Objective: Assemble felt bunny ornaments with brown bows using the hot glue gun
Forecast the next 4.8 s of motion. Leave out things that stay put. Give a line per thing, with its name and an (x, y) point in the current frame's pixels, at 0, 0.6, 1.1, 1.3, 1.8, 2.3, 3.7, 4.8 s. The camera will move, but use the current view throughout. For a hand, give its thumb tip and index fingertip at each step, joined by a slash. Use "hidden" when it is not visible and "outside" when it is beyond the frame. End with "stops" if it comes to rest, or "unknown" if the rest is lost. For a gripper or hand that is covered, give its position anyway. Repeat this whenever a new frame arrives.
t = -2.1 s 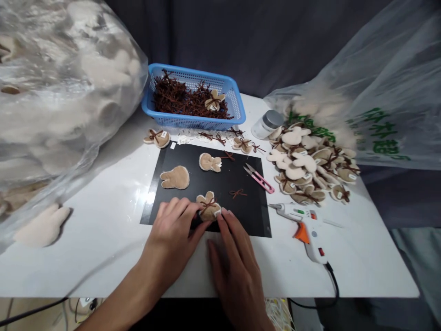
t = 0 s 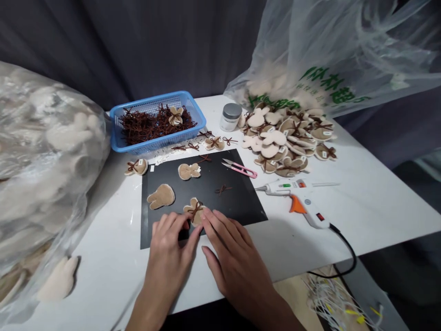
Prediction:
tan felt bunny with brown bow and white tag: (195, 211) (198, 211) (197, 211) (196, 211) (196, 210) (197, 210) (200, 219) outside
left hand: (198, 224)/(196, 220) (200, 223)/(195, 221) (200, 223)/(196, 220) (198, 223)/(197, 217) (198, 224)/(195, 216) (199, 221)/(194, 214) (195, 228)/(196, 223) outside/(150, 315)
right hand: (209, 242)/(200, 218) (217, 240)/(211, 211) (213, 242)/(206, 217) (213, 242)/(203, 219) (211, 242)/(203, 216) (220, 240)/(213, 209) (205, 192)/(206, 195) unknown

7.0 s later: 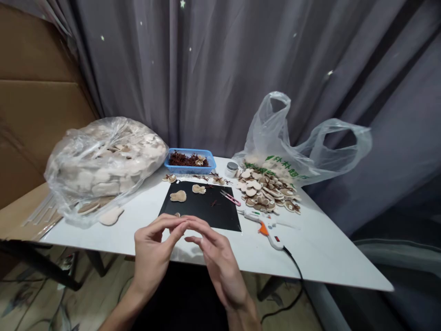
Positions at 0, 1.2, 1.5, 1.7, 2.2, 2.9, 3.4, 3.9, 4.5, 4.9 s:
tan felt bunny with brown bow and white tag: (178, 217) (183, 220) (194, 227) (195, 224) (195, 232) (194, 230) (194, 239) (196, 236) (189, 220) (218, 202)
left hand: (189, 223)/(189, 221) (185, 229)/(181, 217) (194, 233)/(192, 222) (194, 235)/(194, 224) (192, 240)/(194, 229) (192, 232)/(192, 234) (193, 231)/(192, 236) (198, 237)/(198, 231) (187, 223)/(183, 221) (184, 220)/(185, 219)
right hand: (201, 237)/(187, 223) (202, 225)/(200, 226) (195, 224)/(192, 230) (194, 224)/(195, 232) (192, 228)/(195, 238) (193, 230)/(195, 231) (196, 225)/(195, 232) (201, 223)/(199, 228) (196, 222)/(196, 218) (224, 206)/(230, 201)

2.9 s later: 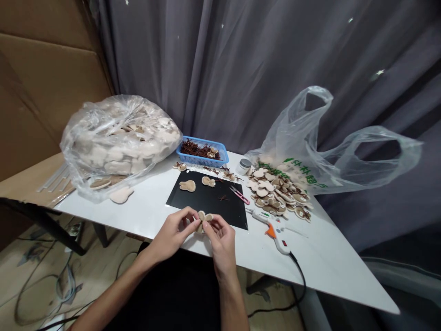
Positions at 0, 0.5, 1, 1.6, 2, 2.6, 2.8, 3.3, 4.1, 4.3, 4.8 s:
tan felt bunny with brown bow and white tag: (203, 220) (202, 228) (205, 226) (199, 210) (231, 196) hidden hidden hidden hidden hidden hidden
plain tan felt bunny: (187, 186) (187, 186) (187, 186) (187, 186) (187, 186) (187, 186) (187, 186) (196, 209) (200, 210) stops
left hand: (201, 222)/(200, 223) (202, 220)/(200, 225) (206, 227)/(205, 222) (197, 212)/(192, 209) (195, 209)/(194, 208) (185, 200)/(184, 205) (183, 193)/(181, 184) (193, 203)/(202, 208) (197, 206)/(202, 207) (198, 207)/(202, 202) (197, 209)/(198, 200)
right hand: (203, 220)/(203, 221) (206, 215)/(203, 222) (211, 214)/(208, 218) (206, 213)/(205, 208) (237, 200)/(243, 196) (284, 188)/(283, 201) (226, 211)/(227, 216) (204, 219)/(198, 209) (209, 208)/(200, 204) (209, 205)/(202, 199) (207, 206)/(198, 203)

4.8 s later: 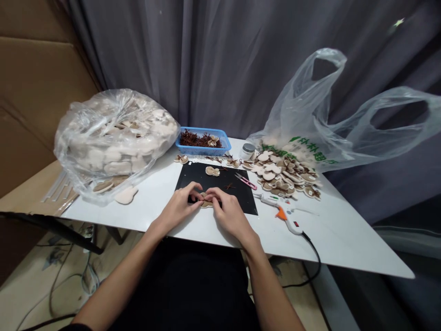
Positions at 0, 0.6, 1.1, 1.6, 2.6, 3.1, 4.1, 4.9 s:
left hand: (203, 202)/(203, 193) (203, 201)/(208, 201) (202, 202)/(210, 202) (199, 202)/(203, 204) (204, 202)/(207, 203) (205, 203)/(209, 203) (206, 199)/(209, 201) (209, 200)/(209, 199)
right hand: (212, 197)/(203, 195) (212, 204)/(204, 200) (209, 204)/(206, 200) (208, 205)/(208, 201) (209, 205)/(208, 201) (210, 201)/(206, 199) stops

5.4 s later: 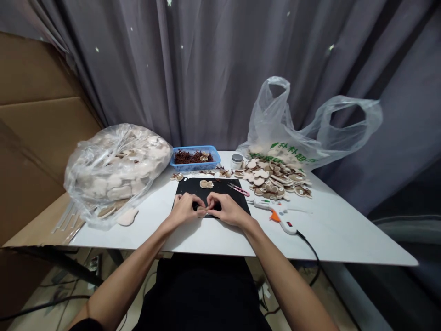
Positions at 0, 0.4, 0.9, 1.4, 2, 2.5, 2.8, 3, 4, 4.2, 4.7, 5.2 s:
plain tan felt bunny: (204, 211) (206, 212) (208, 213) (210, 215) (208, 223) (208, 224) (199, 224) (198, 225) (197, 226) (198, 226) stops
left hand: (204, 212)/(205, 209) (205, 210)/(205, 215) (203, 211)/(205, 213) (205, 216)/(208, 219) (210, 224)/(215, 228) (205, 224)/(209, 231) (198, 227)/(202, 229) (198, 226)/(200, 229) (196, 227)/(199, 230) (196, 228)/(199, 230) (197, 226)/(201, 228) (199, 223)/(202, 226)
right hand: (207, 211)/(208, 208) (208, 210)/(209, 207) (208, 210)/(209, 208) (221, 205)/(222, 202) (206, 219)/(209, 222) (201, 218)/(205, 223) (216, 182)/(220, 185) (221, 173)/(225, 170) (219, 163)/(223, 159) (223, 146)/(226, 144) (235, 164)/(243, 168) (233, 194)/(233, 197)

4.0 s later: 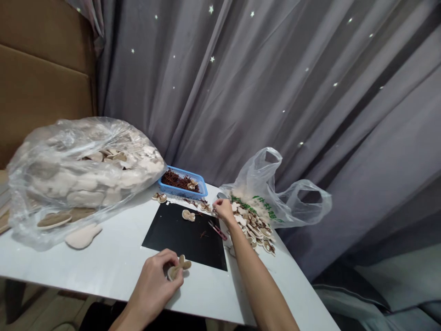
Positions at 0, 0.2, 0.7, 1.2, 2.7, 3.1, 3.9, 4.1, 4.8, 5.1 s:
plain tan felt bunny: (178, 268) (179, 267) (179, 266) (182, 264) (218, 223) (215, 221) (215, 212) stops
left hand: (178, 268)/(180, 273) (177, 270)/(179, 274) (179, 267)/(182, 271) (183, 264)/(184, 269) (219, 225)/(221, 226) (214, 223)/(216, 224) (216, 211)/(216, 213) (211, 217)/(211, 220) (216, 209)/(215, 213) (214, 216)/(214, 219)
right hand: (210, 197)/(214, 194) (220, 182)/(221, 181) (234, 207)/(238, 212) (224, 238)/(222, 240) (223, 227)/(219, 231) (222, 214)/(218, 217) (217, 221)/(211, 224) (218, 218)/(211, 222) (217, 215)/(212, 223) (217, 219)/(211, 227)

